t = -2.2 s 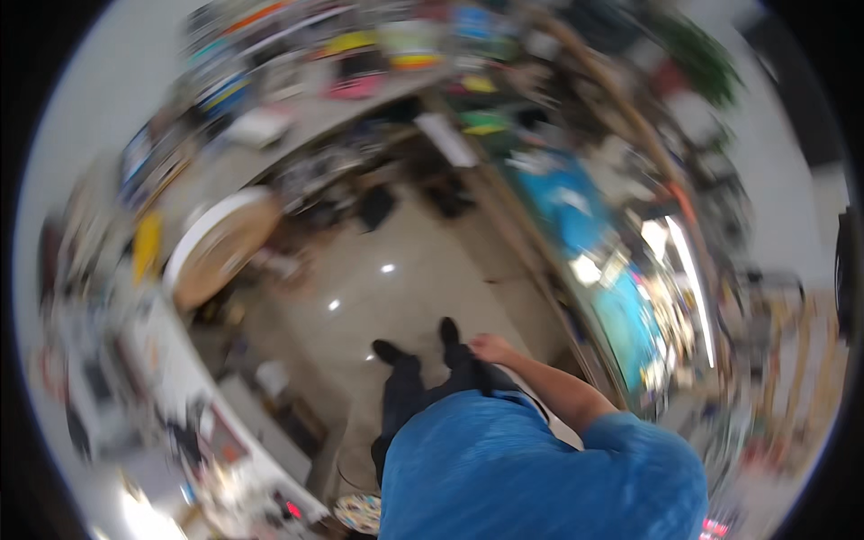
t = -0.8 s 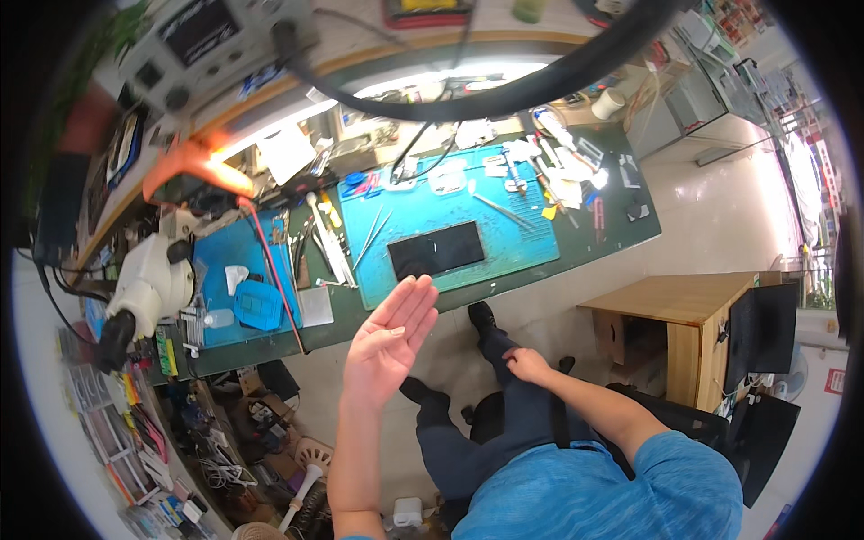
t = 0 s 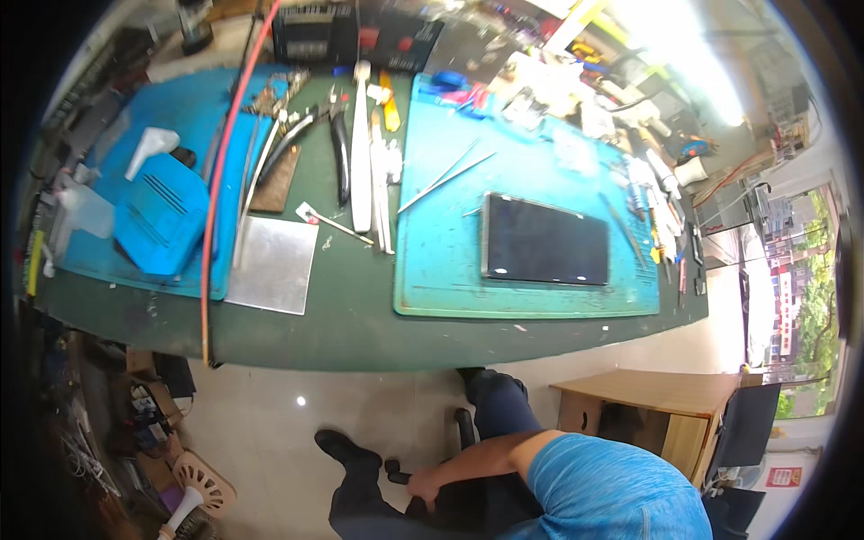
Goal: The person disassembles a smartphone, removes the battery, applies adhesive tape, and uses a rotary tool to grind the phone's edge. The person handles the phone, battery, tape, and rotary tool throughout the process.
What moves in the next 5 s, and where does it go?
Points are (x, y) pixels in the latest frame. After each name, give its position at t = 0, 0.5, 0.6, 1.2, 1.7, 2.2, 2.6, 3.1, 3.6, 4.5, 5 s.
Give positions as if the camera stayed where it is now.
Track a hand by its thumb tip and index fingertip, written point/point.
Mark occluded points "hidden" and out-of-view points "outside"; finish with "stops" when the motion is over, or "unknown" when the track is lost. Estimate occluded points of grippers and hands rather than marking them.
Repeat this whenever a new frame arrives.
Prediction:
smartphone with open back: (544, 242) (544, 242) (544, 242) (579, 246) (573, 305) (564, 312) (552, 311) (572, 297) (616, 297) (612, 287) (593, 297)
left hand: (320, 485)/(322, 490) (306, 486)/(296, 485) (306, 502)/(292, 499) (502, 260)/(540, 198) (517, 341)/(544, 335) (490, 343)/(515, 338) (452, 343)/(480, 335) (451, 323)/(475, 299) (532, 386)/(572, 272) (518, 375)/(589, 273) (488, 338)/(524, 282)
right hand: (435, 511)/(425, 494) (493, 409)/(486, 403) (592, 322)/(596, 312) (578, 271)/(612, 214) (598, 323)/(607, 310) (586, 336)/(605, 318) (583, 336)/(590, 332) (595, 321)/(617, 303) (625, 338)/(641, 330) (612, 335)/(632, 325) (610, 344)/(624, 340)

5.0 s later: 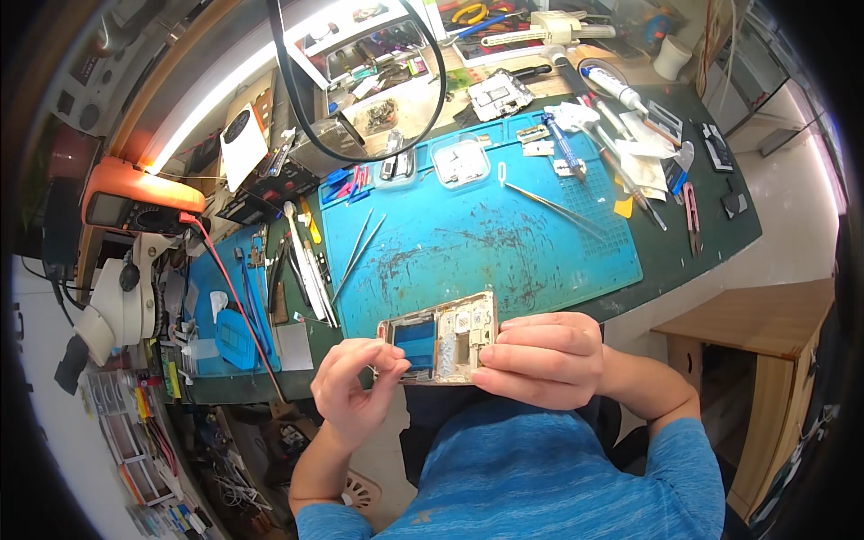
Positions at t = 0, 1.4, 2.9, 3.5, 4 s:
smartphone with open back: (436, 342) (430, 354) (444, 344) (456, 334) (457, 327)
left hand: (409, 367)/(382, 343) (415, 369)/(408, 316) (439, 382)/(436, 345) (455, 379)/(460, 346) (445, 363)/(463, 336)
right hand: (495, 365)/(478, 371) (487, 379)/(462, 393) (514, 362)/(496, 362) (530, 347)/(516, 342) (540, 335)/(524, 324)

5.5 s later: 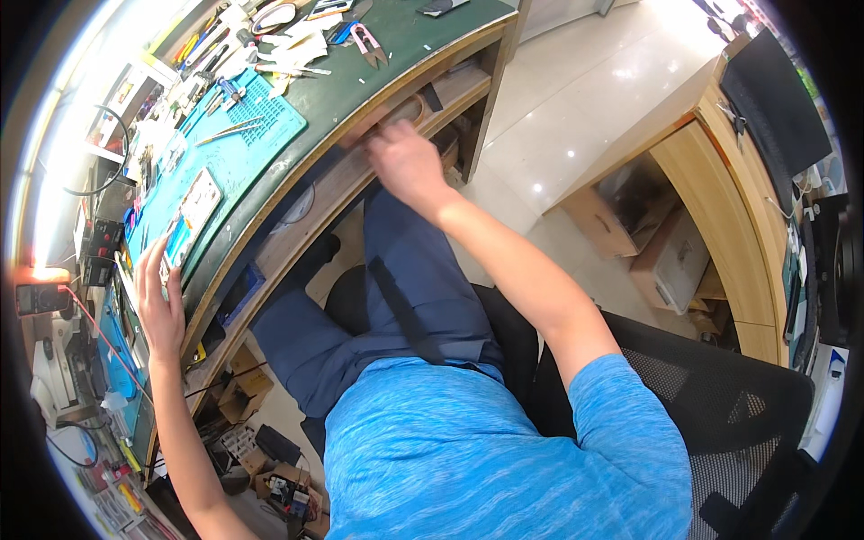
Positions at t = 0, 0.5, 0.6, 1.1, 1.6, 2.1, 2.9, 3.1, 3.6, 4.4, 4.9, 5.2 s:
roll of amber tape: (274, 18) (274, 18) (274, 18) (274, 18) (274, 18) (274, 18) (262, 58) (287, 275) (287, 267) (286, 272) (286, 271) (279, 259)
white glue tube with blue cap: (275, 18) (275, 18) (275, 18) (275, 18) (275, 18) outside outside stops
left hand: (168, 271)/(159, 244) (279, 357)/(279, 341) (298, 339)/(296, 316) (323, 234)/(304, 216) (326, 292)/(331, 269) (335, 354)/(298, 333) (279, 344)/(291, 315) (269, 296)/(303, 273) (275, 306)/(288, 273) (280, 305)/(293, 280) (287, 303)/(299, 281) (279, 292)/(274, 254)
right hand: (372, 154)/(370, 145) (293, 210)/(276, 174) (300, 206)/(286, 165) (322, 185)/(314, 159) (307, 182)/(293, 163) outside (284, 76)/(259, 83) (346, 281)/(310, 289) (313, 245)/(298, 238) (305, 271)/(292, 250) (295, 278)/(278, 257) (295, 269)/(281, 248)

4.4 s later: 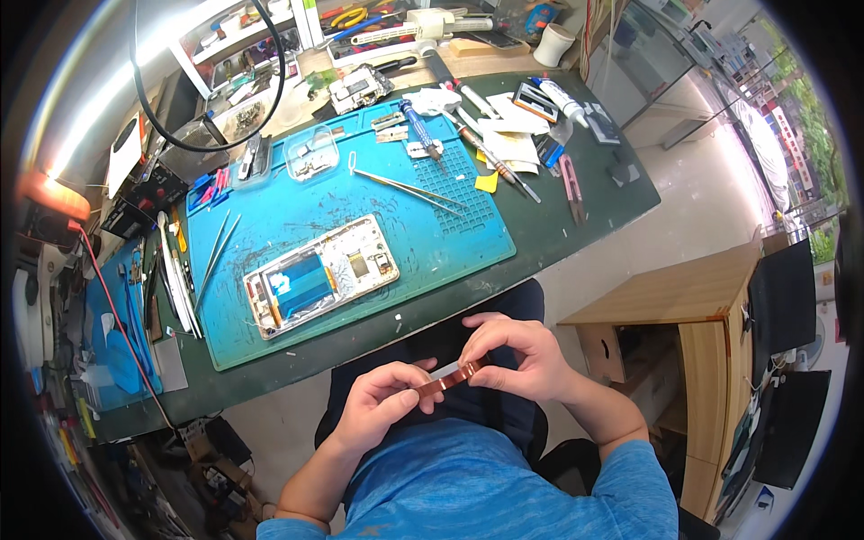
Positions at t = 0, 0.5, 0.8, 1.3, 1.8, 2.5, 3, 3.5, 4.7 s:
roll of amber tape: (448, 378) (449, 378) (452, 368) (470, 380) (473, 376) (454, 351) (475, 394) (478, 394) (470, 397)
left hand: (415, 397)/(434, 377) (422, 395)/(439, 379) (426, 389)/(431, 351) (422, 375)/(419, 381) (415, 376)/(407, 381) (449, 388)/(465, 358) (453, 401)/(483, 393) (446, 393)/(451, 369) (437, 394)/(428, 332)
right hand: (467, 383)/(459, 359) (456, 386)/(448, 364) (459, 378)/(451, 355) (464, 397)/(453, 376) (476, 391)/(469, 375) (479, 392)/(490, 369) (481, 373)/(470, 371) (473, 359)/(457, 363) (458, 353)/(437, 363)

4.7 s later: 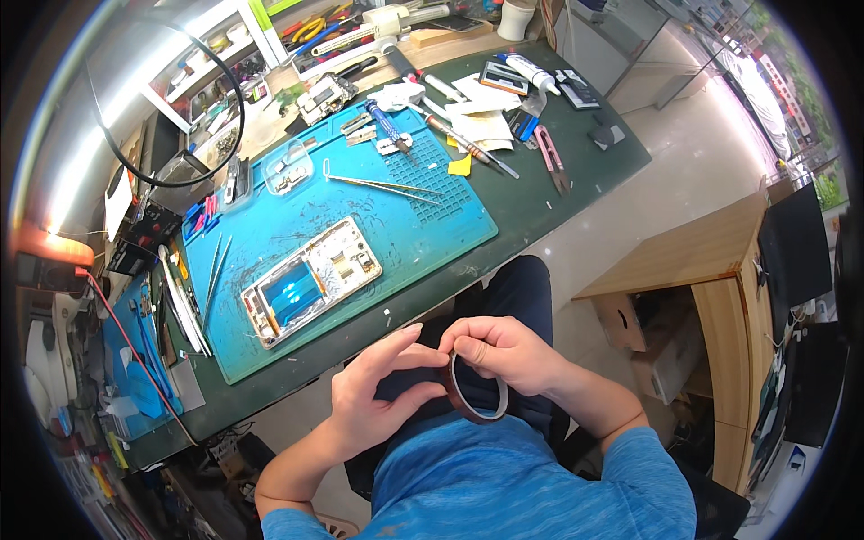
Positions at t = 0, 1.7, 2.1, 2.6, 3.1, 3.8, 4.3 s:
roll of amber tape: (477, 385) (463, 183) (457, 180) (466, 179) (463, 184) (522, 154) (522, 154)
pink thread snips: (551, 155) hidden (555, 157) (515, 163) (497, 164) (506, 168) (562, 129)
short strip of amber tape: hidden (458, 141) (446, 135) (456, 138) (458, 140) (284, 230) (242, 324)
left hand: (438, 384)/(417, 324) (434, 127)/(472, 77) (434, 110)/(456, 74) (445, 112)/(470, 74) (449, 117)/(476, 69) (264, 224)/(249, 172) (230, 331)/(200, 298)
right hand: (455, 342)/(437, 354) (561, 163)/(546, 155) (565, 167)/(554, 160) (530, 172)/(511, 148) (486, 181)/(477, 160) (492, 184)/(481, 129) (362, 301)/(331, 218)

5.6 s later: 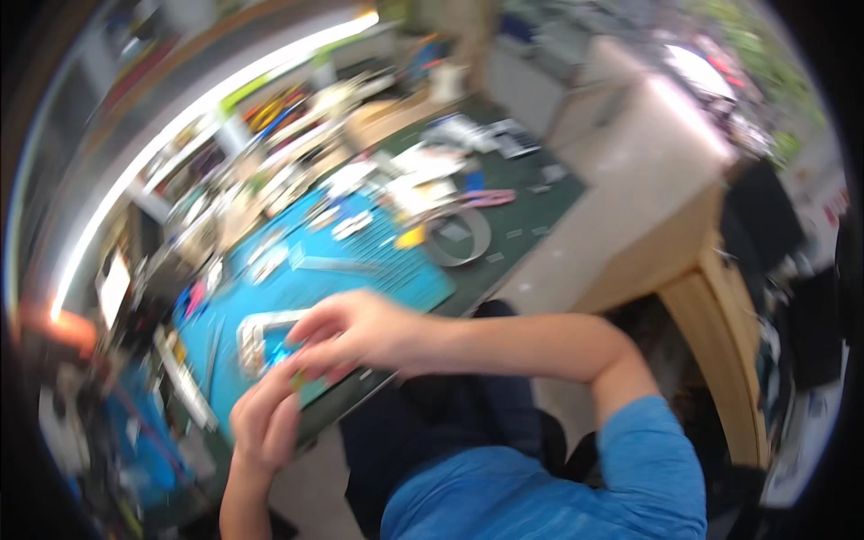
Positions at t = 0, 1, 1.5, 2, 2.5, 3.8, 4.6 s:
short strip of amber tape: (300, 378) (302, 360) (295, 350) (311, 348) stops
left hand: (285, 394)/(288, 377) (308, 371)/(301, 356) (289, 366)/(280, 348) (313, 368)/(289, 353) (310, 366)/(282, 346) (301, 363)/(301, 351) (305, 365)/(303, 351)
right hand: (294, 357)/(286, 341) (305, 359)/(280, 344) (301, 335)/(284, 323) (317, 330)/(313, 325) (318, 330)/(314, 325) (309, 324)/(307, 322) (303, 316)/(297, 310)

